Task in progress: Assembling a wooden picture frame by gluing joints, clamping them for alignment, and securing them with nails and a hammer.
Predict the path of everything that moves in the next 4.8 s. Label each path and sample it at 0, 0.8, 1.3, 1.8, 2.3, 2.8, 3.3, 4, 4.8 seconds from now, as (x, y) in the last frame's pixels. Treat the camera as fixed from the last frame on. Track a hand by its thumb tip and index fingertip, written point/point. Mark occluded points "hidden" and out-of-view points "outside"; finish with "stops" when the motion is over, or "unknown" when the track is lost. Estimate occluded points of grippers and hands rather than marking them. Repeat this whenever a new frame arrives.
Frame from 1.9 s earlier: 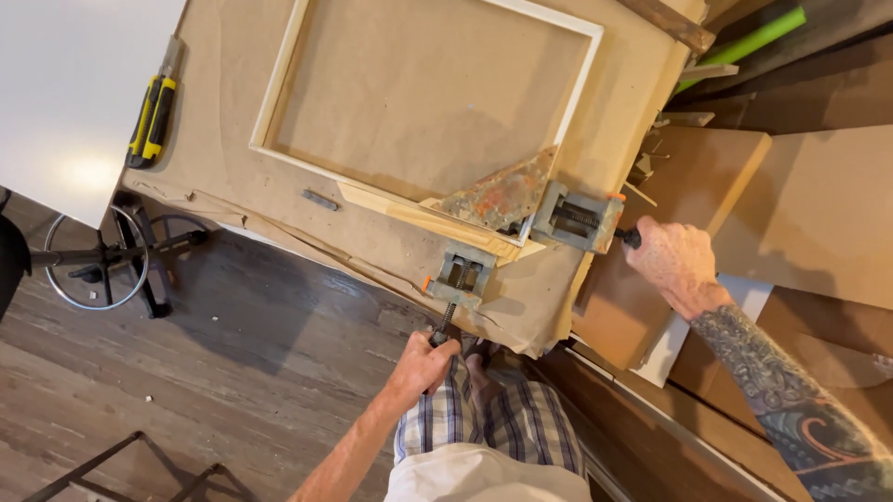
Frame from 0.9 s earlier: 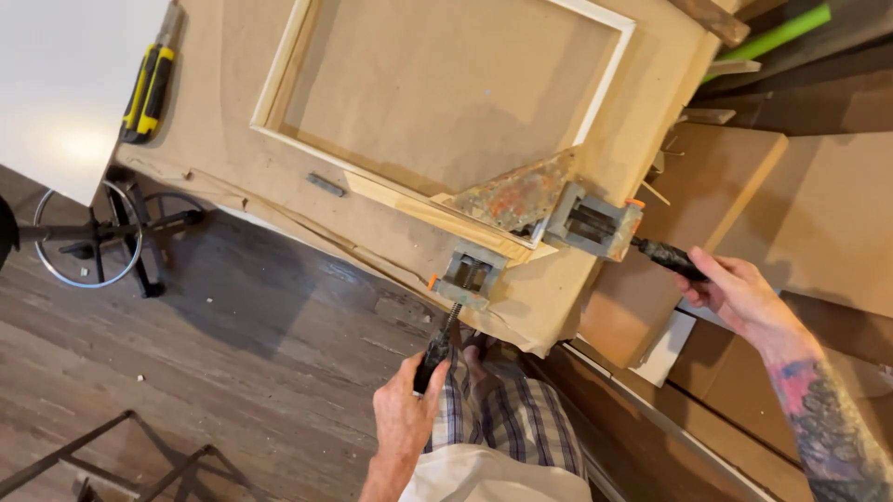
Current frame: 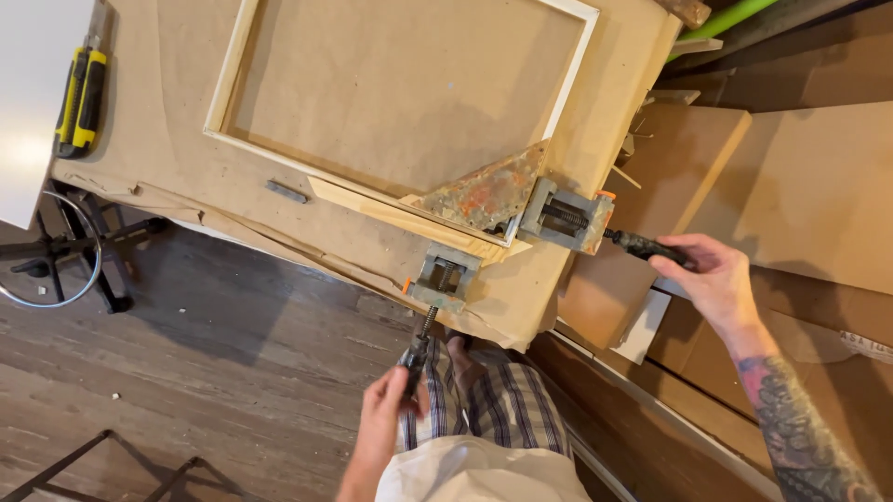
wooden picture frame: (405, 95) (405, 95) (405, 95) (405, 95) (405, 95) (394, 54) outside outside outside
paint-stained triangular plate: (486, 194) (486, 194) (486, 194) (500, 189) (431, 112) (414, 106) stops
left hand: (402, 372)/(427, 390) (382, 353)/(412, 358) (462, 235)/(435, 184) (493, 230)/(482, 160) (426, 157)/(419, 94) (431, 229)/(424, 200) unknown
right hand: (652, 263)/(660, 241) (655, 264)/(659, 237) (699, 267)/(693, 255) (689, 258)/(681, 248) (620, 144)/(609, 122) (555, 124)/(554, 122) outside unknown

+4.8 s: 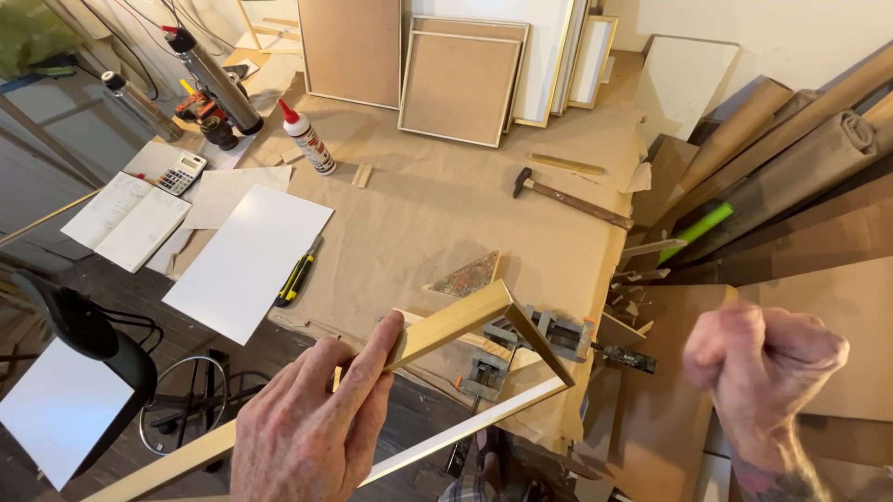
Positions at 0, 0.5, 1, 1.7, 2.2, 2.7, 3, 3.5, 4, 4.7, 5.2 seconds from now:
wooden picture frame: (349, 425) (346, 429) (358, 425) (389, 386) (364, 300) (357, 177) (412, 227) (424, 246) stops
mitred wooden strip: (467, 339) (467, 339) (467, 339) (467, 339) (467, 339) (467, 339) (467, 339) (467, 339) (467, 339) (467, 339) (444, 330)
yellow and black utility knife: (297, 276) (297, 276) (297, 276) (297, 276) (297, 276) (297, 276) (297, 276) (297, 276) (297, 276) (436, 363) (529, 404)
left hand: (387, 371)/(395, 314) (405, 383)/(415, 327) (422, 401)/(438, 353) (365, 349)/(372, 321) (400, 188)/(403, 160) unknown
right hand: (692, 308)/(684, 325) (745, 353)/(712, 380) (556, 385)/(540, 344) (750, 369)/(718, 394) (563, 256)/(609, 194) (599, 226)/(632, 176) (545, 242)/(570, 209) (508, 240)/(527, 210) (498, 240)/(513, 215) (438, 333)/(434, 308) (511, 374)/(517, 359)

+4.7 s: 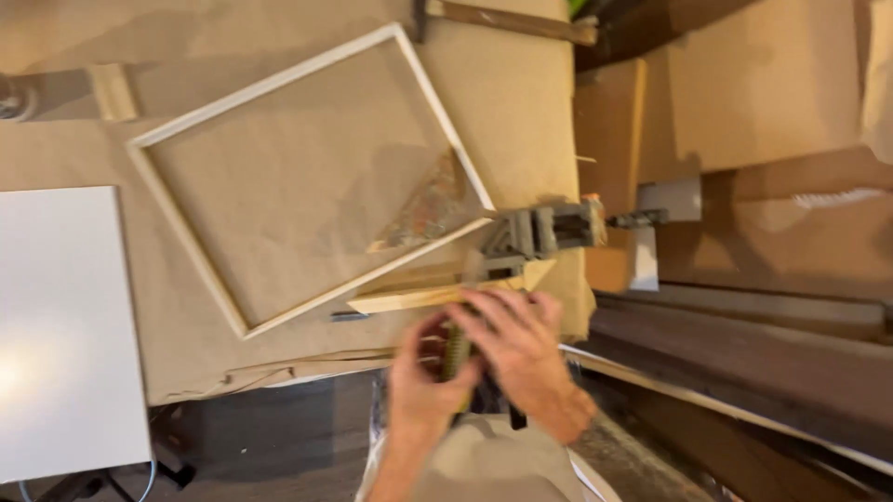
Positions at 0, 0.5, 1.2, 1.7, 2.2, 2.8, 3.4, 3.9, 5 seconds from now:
yellow and black utility knife: (456, 342) (571, 323) (568, 347) (634, 338) (508, 327) (176, 354) (169, 340) stops
left hand: (476, 358)/(447, 319) (490, 305)/(498, 276) (490, 304)/(493, 278) (560, 380)/(544, 352) (301, 500)/(319, 485) outside outside outside (195, 298)/(172, 268)
right hand: (472, 334)/(450, 307) (550, 309)/(551, 291) (554, 329)/(551, 303) (604, 349)/(601, 331) (452, 367)/(448, 369) (175, 371)/(134, 393) outside outside (443, 101)/(434, 37)

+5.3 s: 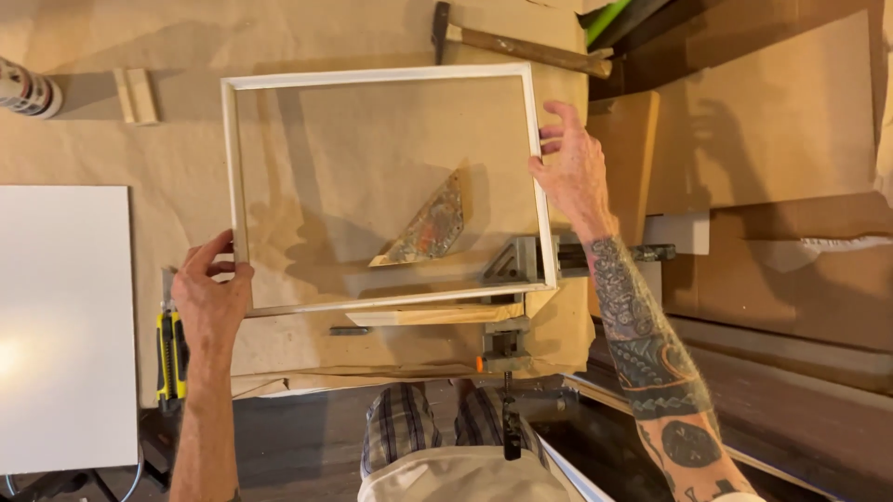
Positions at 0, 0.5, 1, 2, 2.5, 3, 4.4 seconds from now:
paint-stained triangular plate: (430, 227) (430, 227) (441, 216) (520, 255) (519, 253) (520, 253) (508, 264)
left hand: (236, 268)/(230, 233) (264, 262)/(253, 227) (428, 228)/(422, 198) (506, 267)/(512, 239) (507, 261)/(509, 233) (508, 262)/(511, 231) (416, 326)/(434, 299)
right hand: (531, 160)/(544, 104) (534, 184)/(547, 138) (536, 180)/(552, 142) (542, 178)/(548, 145) (538, 193)/(547, 159) (542, 191)/(543, 162) (509, 293)/(486, 266)

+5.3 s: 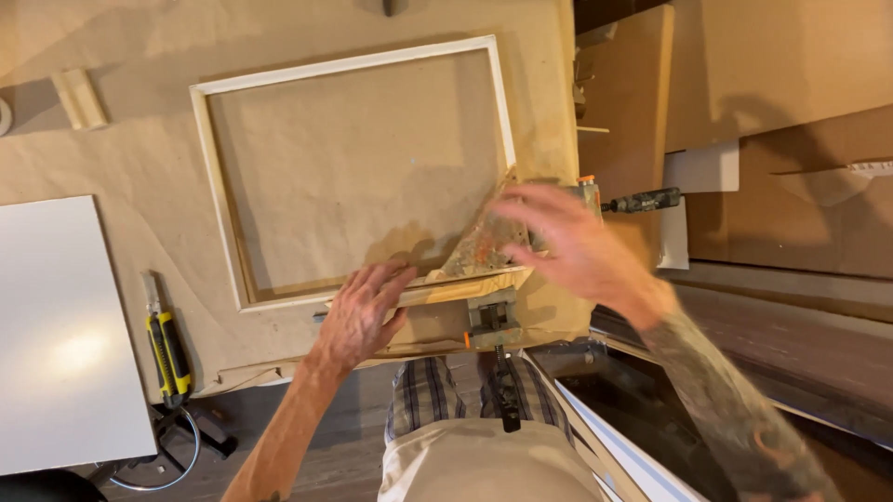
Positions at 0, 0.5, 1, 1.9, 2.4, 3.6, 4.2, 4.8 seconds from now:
paint-stained triangular plate: (481, 243) (481, 243) (493, 222) (496, 220) (495, 220) (504, 207) stops
mitred wooden strip: (433, 291) (464, 286) (471, 280) (471, 276) (470, 275) (470, 276) (470, 280) (479, 275)
grey clamp with black screw handle: (580, 204) (580, 204) (580, 204) (580, 204) (580, 204) (580, 204) (580, 204) (565, 214)
left hand: (398, 309)/(416, 276) (435, 308)/(470, 286) (500, 289)/(499, 282) (501, 288)/(497, 279) (502, 286)/(500, 278) (516, 286)/(531, 239) (521, 291)/(526, 254) (523, 270)/(526, 244)
right hand: (512, 255)/(492, 217) (539, 395)/(543, 363) (505, 408)/(504, 396) (501, 399)/(478, 400) (503, 382)/(480, 393) (503, 40)/(498, 21) (572, 111)/(567, 40) (655, 185)/(670, 205)

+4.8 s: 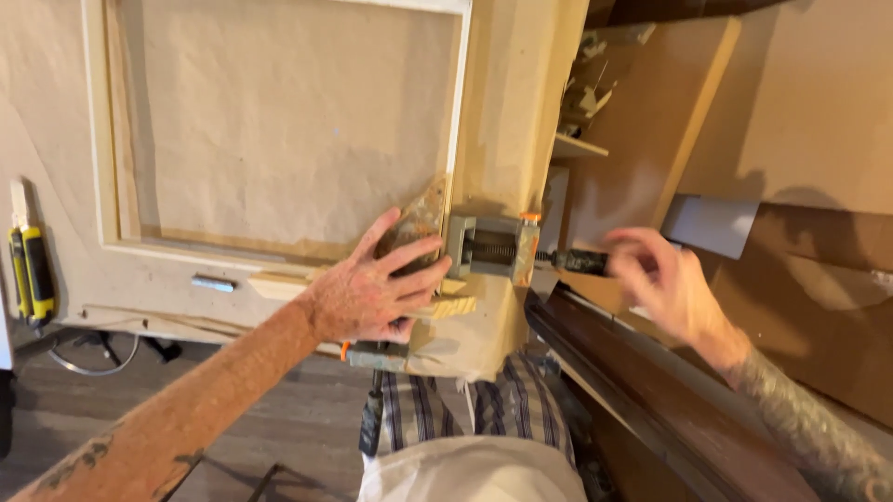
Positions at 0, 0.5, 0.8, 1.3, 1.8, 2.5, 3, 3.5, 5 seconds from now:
paint-stained triangular plate: (420, 223) (422, 219) (423, 221) (422, 222) (421, 221) (417, 215) (419, 215) (419, 210) (399, 244)
grey clamp with black screw handle: (377, 353) (377, 353) (377, 353) (377, 353) (377, 353) (377, 353) (378, 342) (383, 338) (369, 333)
left hand: (415, 306)/(428, 277) (414, 309)/(431, 280) (416, 306)/(432, 277) (415, 310)/(432, 279) (416, 311)/(430, 279) (409, 313)/(422, 280) (408, 316)/(419, 279) (407, 317)/(419, 274) (293, 268)/(307, 268)
right hand: (612, 248)/(621, 277) (603, 276)/(612, 241) (610, 235)/(612, 257) (595, 265)/(591, 247) (558, 255)/(578, 255) (543, 295)/(566, 242) (385, 382)/(354, 412) (405, 405)/(357, 396) (352, 316)/(406, 297)

